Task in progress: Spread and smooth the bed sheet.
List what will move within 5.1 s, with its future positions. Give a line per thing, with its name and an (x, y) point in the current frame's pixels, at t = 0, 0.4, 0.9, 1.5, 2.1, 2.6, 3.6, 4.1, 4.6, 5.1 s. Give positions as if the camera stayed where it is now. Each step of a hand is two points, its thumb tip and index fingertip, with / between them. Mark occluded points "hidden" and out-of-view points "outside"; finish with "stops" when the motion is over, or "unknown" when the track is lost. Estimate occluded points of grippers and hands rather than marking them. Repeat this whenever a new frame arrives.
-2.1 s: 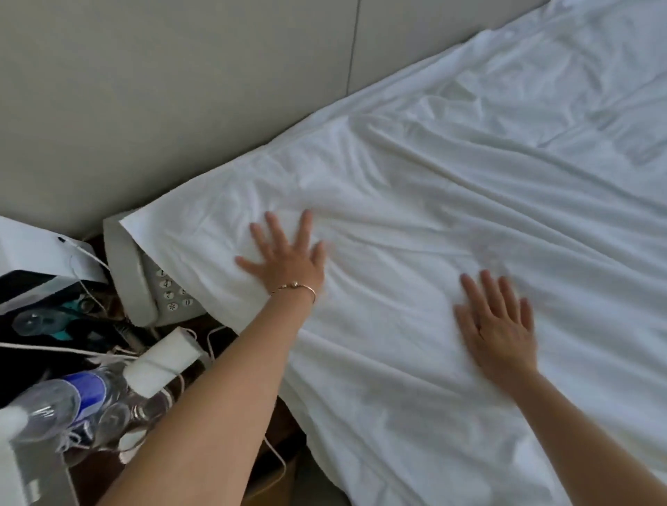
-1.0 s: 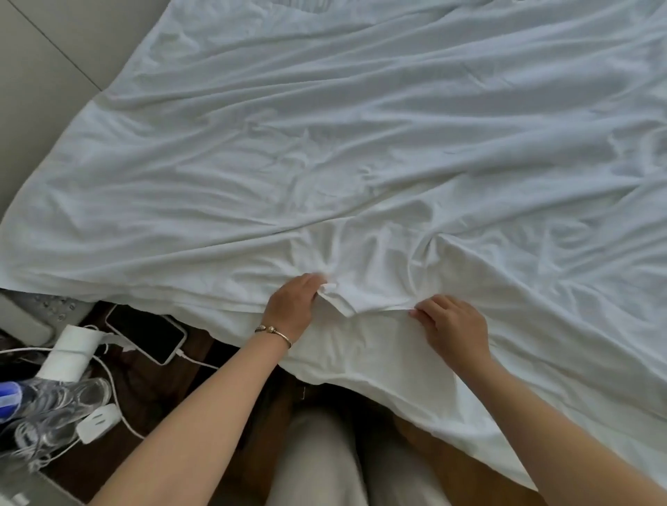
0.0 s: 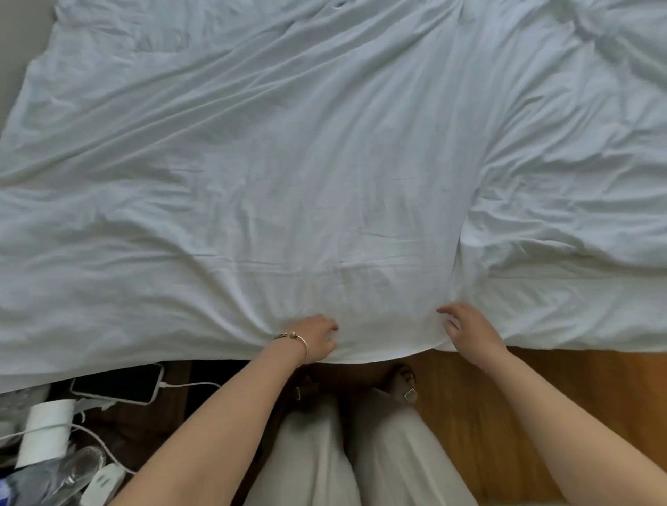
white bed sheet: (344, 167) (446, 167) (484, 167) (535, 165) (583, 208) (599, 195) outside outside outside outside
left hand: (335, 337)/(338, 324) (519, 317)/(528, 306) (472, 258)/(486, 233) (581, 336)/(562, 309) (617, 362)/(601, 352) outside outside outside outside outside
right hand: (445, 320)/(436, 309) (538, 296)/(529, 271) (554, 232)/(556, 235) (633, 349)/(612, 319) (665, 356)/(646, 350) outside outside outside outside outside

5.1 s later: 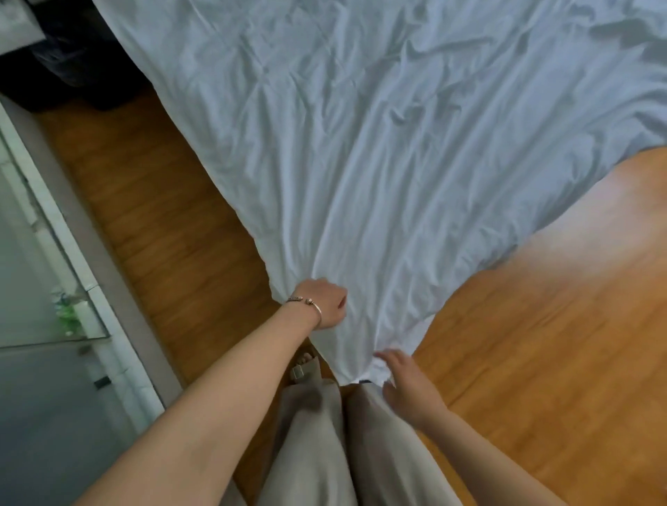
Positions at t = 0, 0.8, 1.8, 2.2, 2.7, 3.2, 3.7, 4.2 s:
white bed sheet: (365, 125) (474, 85) (560, 18) (587, 19) (337, 122) (337, 122) outside outside
left hand: (342, 304)/(339, 304) (520, 226)/(515, 204) (575, 132)/(573, 144) (629, 177)/(600, 178) (654, 145)/(636, 156) outside outside outside
right hand: (387, 384)/(374, 353) (587, 260)/(570, 247) (612, 110)/(606, 117) (629, 166)/(618, 172) outside outside outside outside

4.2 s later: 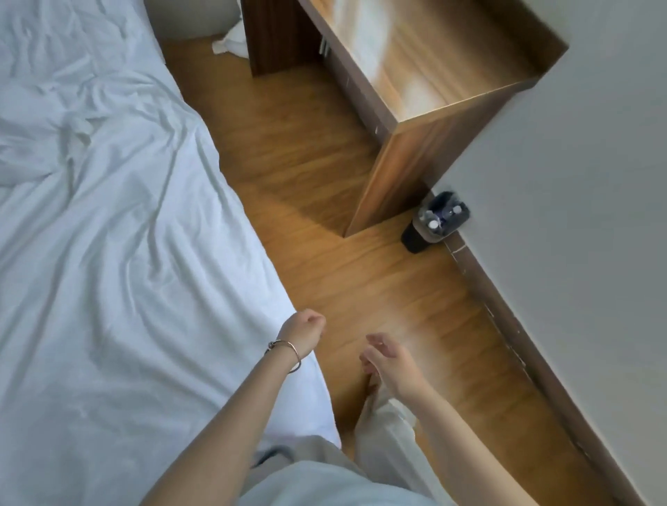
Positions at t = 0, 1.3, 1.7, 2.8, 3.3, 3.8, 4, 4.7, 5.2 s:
white bed sheet: (125, 303) (125, 303) (125, 303) outside outside outside outside outside outside
left hand: (320, 321)/(327, 327) (48, 1)/outside (10, 38)/(5, 44) (2, 50)/(50, 94) outside outside outside outside outside
right hand: (365, 347)/(365, 342) outside outside (42, 10)/(47, 35) outside outside outside outside outside

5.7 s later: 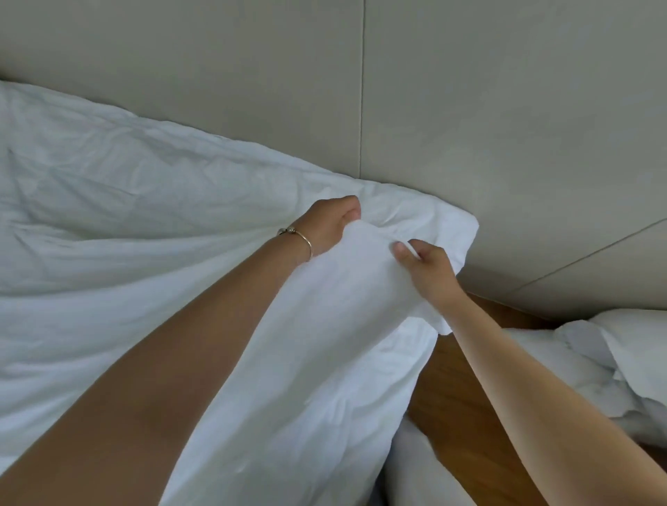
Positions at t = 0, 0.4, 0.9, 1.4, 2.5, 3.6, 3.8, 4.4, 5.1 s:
white bed sheet: (177, 297) (289, 321) (347, 262) (350, 257) (231, 264) (242, 237) (245, 239) (253, 229) (267, 233)
left hand: (346, 212)/(352, 221) (351, 245)/(347, 252) (383, 194)/(379, 199) (389, 168)/(380, 172) (236, 188)/(243, 191) (267, 183)/(269, 185) (266, 187)/(269, 186) (261, 167)/(258, 163) (274, 156)/(275, 162)
right hand: (393, 245)/(409, 269) (453, 261)/(450, 263) (477, 231)/(476, 235) (484, 223)/(483, 230) (285, 188)/(283, 186) (333, 180)/(331, 179) (326, 187)/(331, 183) (354, 174)/(354, 179) (353, 180)/(356, 186)

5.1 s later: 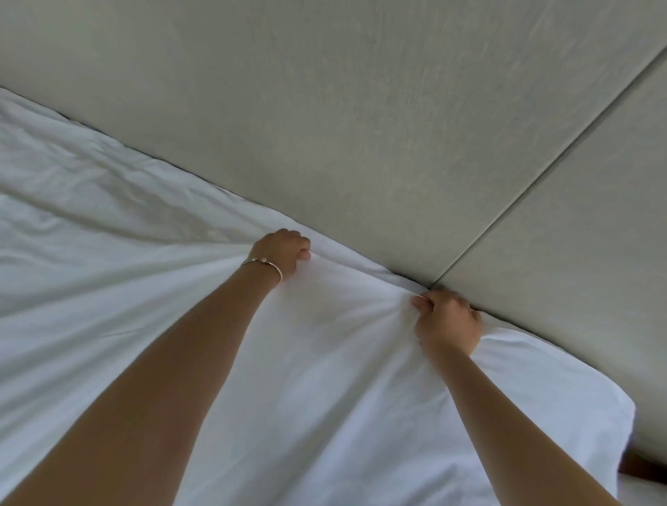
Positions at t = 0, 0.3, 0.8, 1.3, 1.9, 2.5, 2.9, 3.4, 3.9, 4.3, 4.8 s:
white bed sheet: (281, 365) (277, 358) (140, 344) (92, 332) outside (44, 276) (57, 264) (15, 237) (11, 219) outside outside
left hand: (304, 243)/(303, 247) (305, 254)/(300, 246) (144, 248)/(150, 232) (110, 273)/(117, 249) (123, 212)/(122, 196) (167, 208)/(151, 184) (159, 195)/(142, 179) (113, 173)/(110, 156) (103, 174)/(102, 158) (22, 174)/(20, 164) (3, 134)/(11, 130)
right hand: (424, 296)/(425, 299) (401, 305)/(396, 279) (191, 272)/(196, 250) (140, 273)/(149, 255) (168, 246)/(180, 238) (212, 228)/(204, 224) (150, 216)/(170, 203) (173, 227)/(176, 206) (127, 198)/(147, 195) (44, 153)/(32, 149) (29, 167)/(25, 176)

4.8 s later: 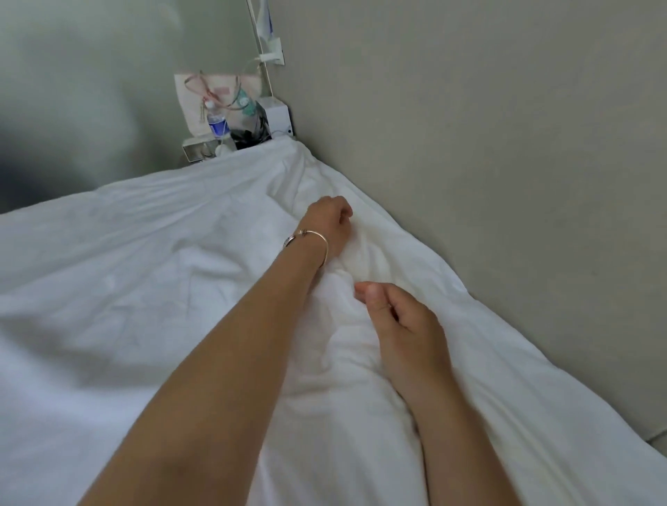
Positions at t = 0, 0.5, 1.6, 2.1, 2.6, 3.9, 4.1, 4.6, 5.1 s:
white bed sheet: (198, 303) (183, 293) (201, 268) (220, 275) (187, 377) hidden hidden hidden hidden
left hand: (340, 216)/(347, 215) (272, 239)/(255, 220) (284, 200)/(278, 200) (343, 219)/(318, 192) (345, 335)/(334, 295) unknown
right hand: (367, 288)/(349, 295) (358, 288)/(346, 308) (379, 297)/(394, 309) (404, 311)/(431, 275) (353, 333)/(396, 288) unknown

